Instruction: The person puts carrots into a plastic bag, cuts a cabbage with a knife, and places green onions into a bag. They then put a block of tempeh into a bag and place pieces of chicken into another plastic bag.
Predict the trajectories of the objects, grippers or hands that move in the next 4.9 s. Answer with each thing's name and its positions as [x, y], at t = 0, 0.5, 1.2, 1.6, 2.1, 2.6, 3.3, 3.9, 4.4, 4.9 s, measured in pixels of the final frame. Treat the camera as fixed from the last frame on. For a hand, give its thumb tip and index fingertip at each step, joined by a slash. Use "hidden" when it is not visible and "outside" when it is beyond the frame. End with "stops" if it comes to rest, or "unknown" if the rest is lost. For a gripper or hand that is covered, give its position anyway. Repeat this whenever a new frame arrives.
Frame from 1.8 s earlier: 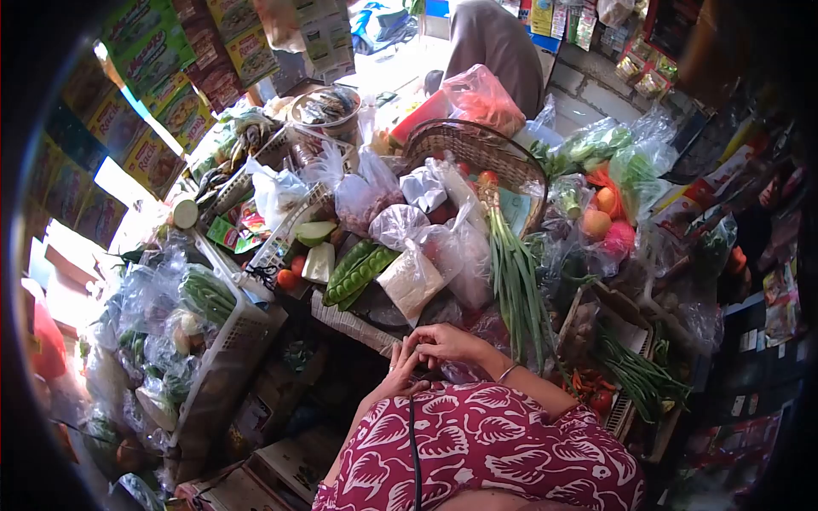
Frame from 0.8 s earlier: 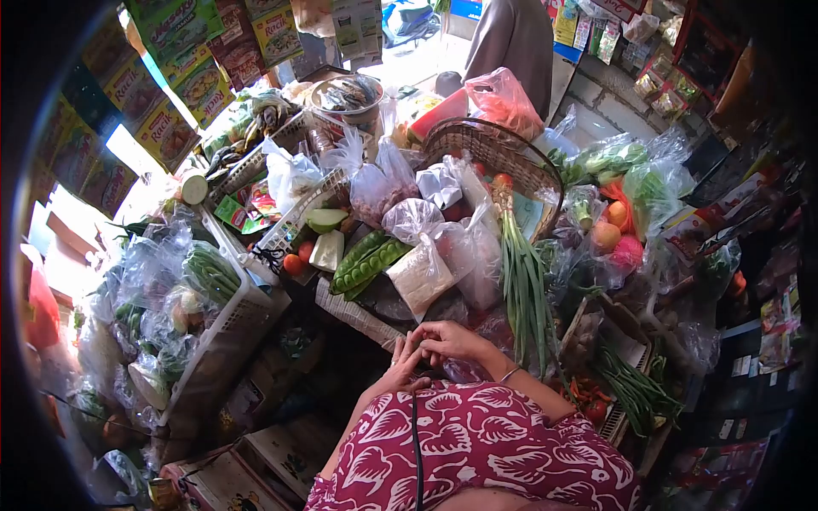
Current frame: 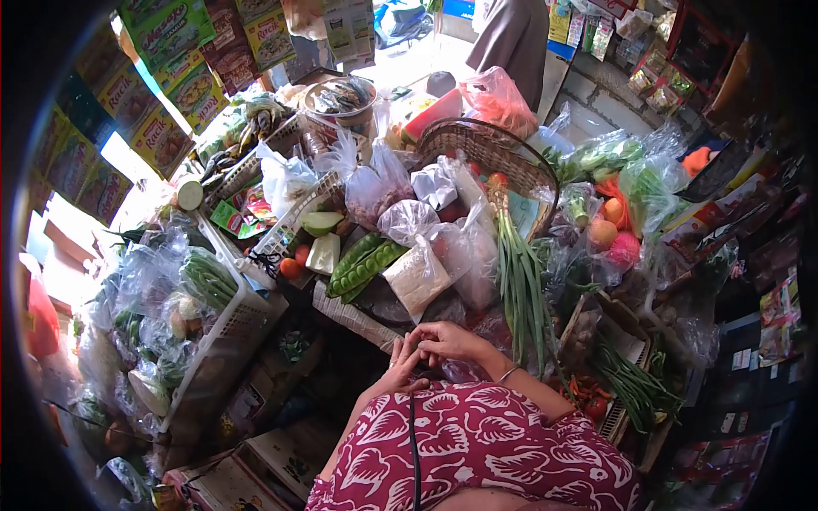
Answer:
small bag of pink chicken pieces: hidden hidden hidden [443, 50] [449, 100] [516, 191] [484, 323] [478, 317] stops
beige plastic drawer: [288, 460] [288, 460] [288, 460] [288, 460] [288, 460] [288, 460] [288, 460] [288, 460] [270, 475] [275, 484]
left hand: [428, 381]/[424, 340] [429, 381]/[425, 340] [423, 377]/[420, 343] [418, 378]/[416, 343] [413, 380]/[413, 345] [410, 364]/[414, 340] [458, 396]/[464, 358] [328, 406]/[320, 394] [306, 491]/[289, 488] outside/[299, 509]
right hand: [420, 343]/[412, 340] [422, 343]/[413, 342] [441, 327]/[438, 324] [482, 34]/[483, 28] [450, 42]/[455, 48] [532, 98]/[532, 99] [506, 279]/[506, 278] [533, 268]/[531, 266] [293, 452]/[295, 450] [292, 462]/[297, 451]

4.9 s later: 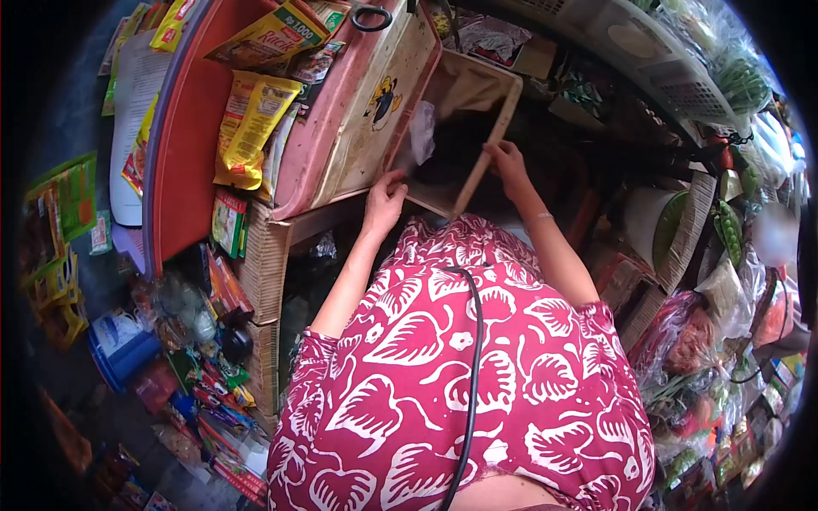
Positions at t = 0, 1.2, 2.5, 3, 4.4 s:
large translucent plastic carrier bag: [422, 132] [473, 118] [485, 142] [498, 149] [705, 316]
beige plastic drawer: [463, 134] [472, 168] stops
crumpled spare plastic bags: hidden [428, 153] [480, 81] [599, 148] [599, 148]
left hand: [405, 183]/[402, 167] [456, 193]/[458, 175] [439, 131]/[443, 116] [481, 202]/[484, 187] [736, 269]/[739, 234]
right hand: [485, 142]/[491, 141] [523, 104]/[526, 92] [534, 125]/[535, 113] [548, 127]/[545, 118] [702, 359]/[705, 349]

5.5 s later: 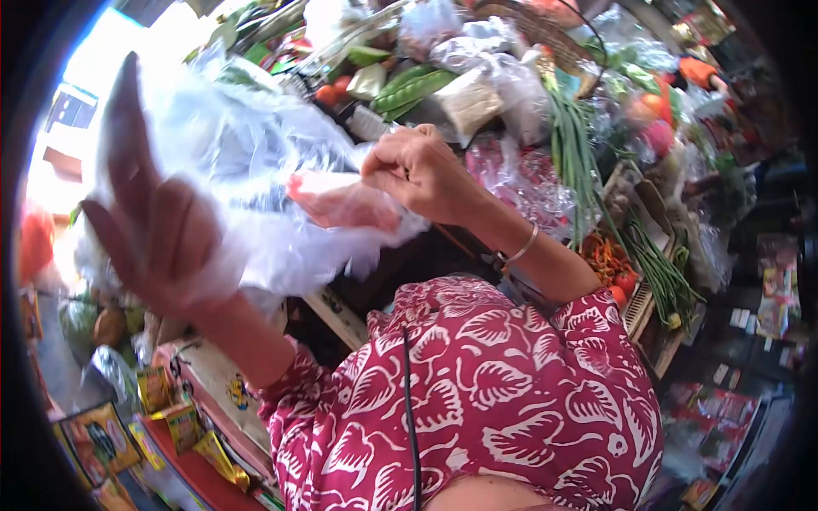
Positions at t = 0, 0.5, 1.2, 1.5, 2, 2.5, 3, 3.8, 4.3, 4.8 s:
small bag of pink chicken pieces: [348, 202] [569, 175] stops
small tied bag of pale chicken: [521, 106] [521, 106] [527, 103] [525, 100] [603, 62] [556, 143] [583, 128] [583, 128] hidden hidden
large translucent plastic carrier bag: [262, 192] [512, 194] [508, 205] [501, 200] [502, 172] [495, 177] [519, 151] [548, 146] [525, 157] [524, 169]
left hand: [97, 198]/[128, 109] [442, 197]/[456, 169] [437, 219]/[440, 172] [441, 179]/[431, 135] [475, 69]/[466, 48] [497, 88]/[473, 50] [537, 53]/[512, 21] [541, 107]/[549, 89] [377, 115]/[393, 104] [269, 142]/[243, 128]
right hand: [383, 170]/[382, 169] [588, 138]/[586, 138] [542, 89]/[536, 83] [545, 92]/[535, 84] [630, 42]/[628, 32] [576, 142]/[583, 132] [617, 137]/[611, 134] [645, 115]/[641, 113] [683, 164]/[670, 154] [622, 161]/[626, 158]

